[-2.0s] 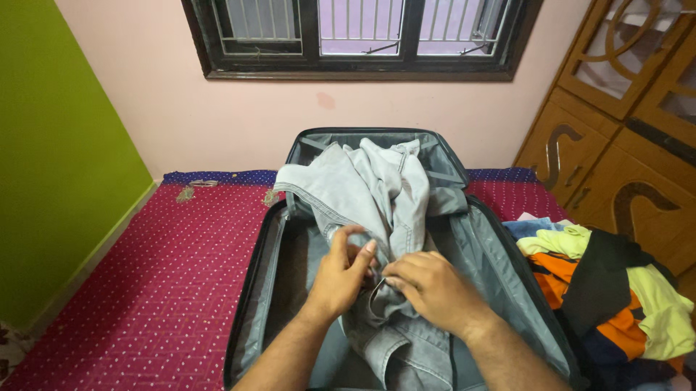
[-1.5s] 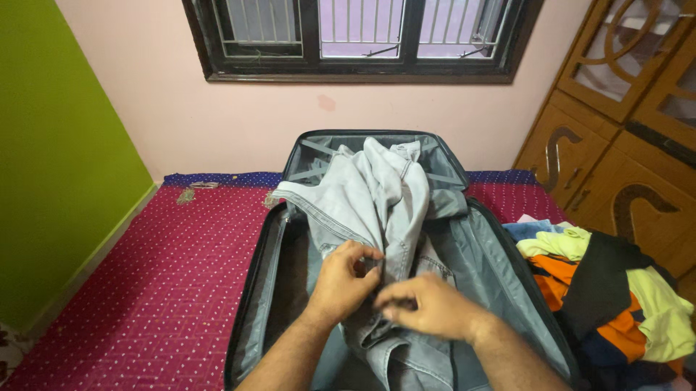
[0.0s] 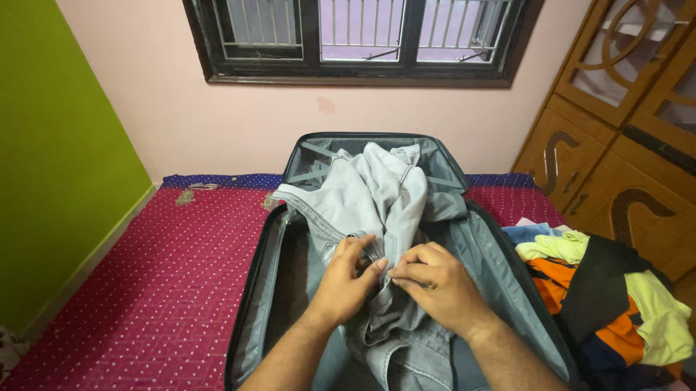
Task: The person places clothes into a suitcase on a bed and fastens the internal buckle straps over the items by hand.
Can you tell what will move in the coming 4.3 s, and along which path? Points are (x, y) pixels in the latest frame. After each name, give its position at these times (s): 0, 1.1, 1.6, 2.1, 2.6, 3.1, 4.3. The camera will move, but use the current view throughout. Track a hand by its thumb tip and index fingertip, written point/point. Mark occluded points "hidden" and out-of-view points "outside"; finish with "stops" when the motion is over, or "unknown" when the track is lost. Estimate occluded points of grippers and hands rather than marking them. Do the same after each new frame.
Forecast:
left hand: (386, 266)/(375, 236) (371, 290)/(369, 255) (370, 257)/(372, 235) (388, 266)/(387, 255) (387, 274)/(389, 258) (388, 270)/(388, 252) (384, 268)/(385, 243)

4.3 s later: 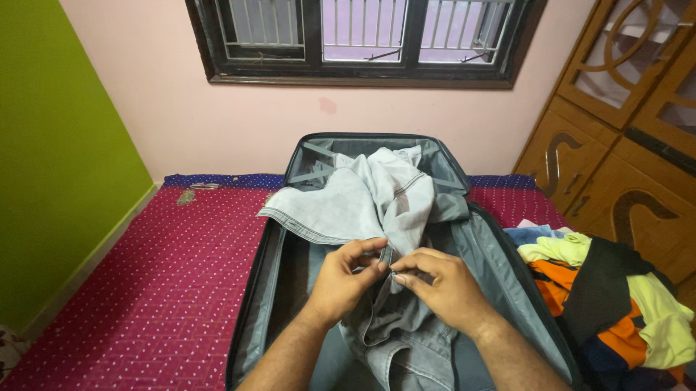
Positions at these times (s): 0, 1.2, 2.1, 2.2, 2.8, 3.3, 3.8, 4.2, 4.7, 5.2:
left hand: (384, 268)/(386, 243) (384, 269)/(387, 249) (386, 276)/(381, 241) (387, 276)/(381, 241) (387, 272)/(387, 249) (387, 270)/(385, 255) (389, 271)/(395, 263) (390, 275)/(393, 272) (363, 248)/(347, 243) (346, 249)/(335, 217)
right hand: (398, 279)/(396, 270) (399, 275)/(401, 271) (395, 282)/(385, 265) (397, 280)/(390, 266) (398, 277)/(401, 270) (398, 281)/(394, 270) (406, 270)/(407, 266) (402, 275)/(405, 271) (388, 295)/(384, 285) (392, 316)/(375, 286)

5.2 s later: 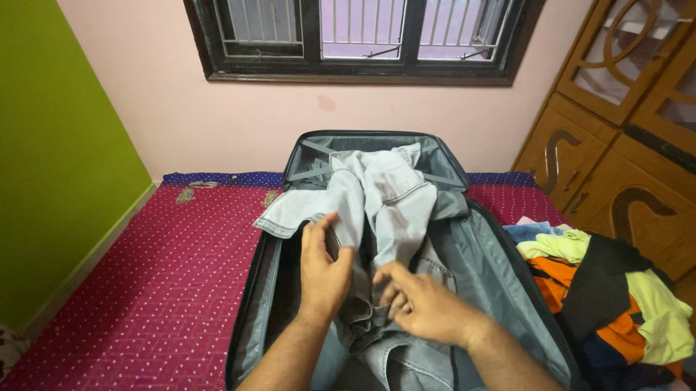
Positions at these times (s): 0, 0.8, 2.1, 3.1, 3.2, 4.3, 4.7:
left hand: (346, 247)/(335, 215) (382, 256)/(349, 212) (361, 266)/(352, 222) (353, 239)/(332, 213) (350, 239)/(330, 212) (382, 256)/(383, 234) (366, 244)/(361, 234)
right hand: (392, 314)/(375, 284) (396, 294)/(384, 281) (420, 204)/(423, 192) (390, 250)/(402, 243) (392, 255)/(399, 252) (406, 222)/(401, 210) (392, 256)/(381, 241)

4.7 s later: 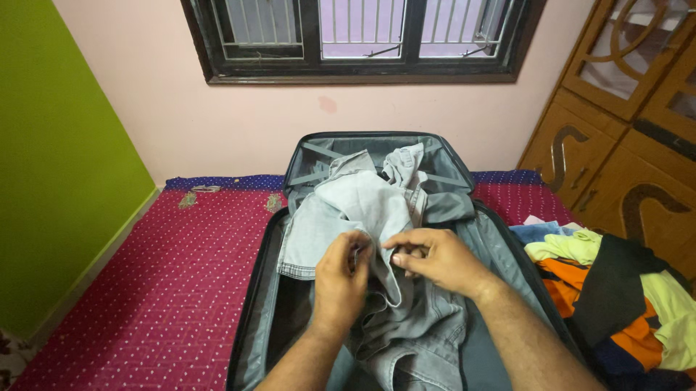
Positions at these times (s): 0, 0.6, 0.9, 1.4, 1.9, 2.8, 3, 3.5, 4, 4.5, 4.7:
left hand: (369, 250)/(364, 239) (373, 254)/(371, 233) (377, 255)/(378, 245) (378, 255)/(376, 241) (375, 254)/(361, 230) (375, 263)/(357, 231) (375, 265)/(357, 232) (377, 264)/(364, 235) (381, 263)/(373, 255) (385, 260)/(382, 259) (386, 252)/(386, 253)
right hand: (397, 261)/(384, 245) (402, 262)/(401, 257) (399, 252)/(395, 246) (395, 261)/(389, 249) (393, 263)/(391, 255) (389, 266)/(362, 258) (391, 266)/(366, 260) (387, 268)/(390, 262) (389, 271)/(392, 261) (395, 266)/(394, 258) (394, 262)/(396, 253)

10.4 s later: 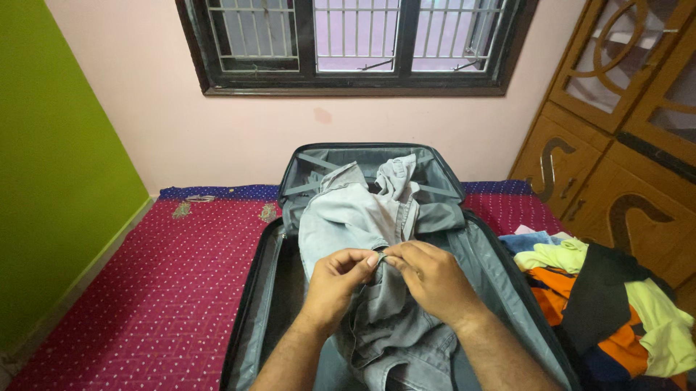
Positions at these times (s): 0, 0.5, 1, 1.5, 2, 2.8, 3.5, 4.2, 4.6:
left hand: (374, 261)/(379, 260) (375, 261)/(382, 260) (358, 259)/(339, 236) (349, 254)/(343, 228) (363, 251)/(364, 234) (375, 261)/(378, 248) (380, 265)/(382, 256) (374, 259)/(370, 237) (377, 260)/(368, 237)
right hand: (392, 260)/(389, 253) (391, 259)/(391, 254) (383, 283)/(373, 274) (394, 260)/(386, 247) (392, 261)/(391, 246) (387, 269)/(383, 255) (389, 261)/(390, 256) (389, 268)/(389, 261) (387, 268)/(388, 251)

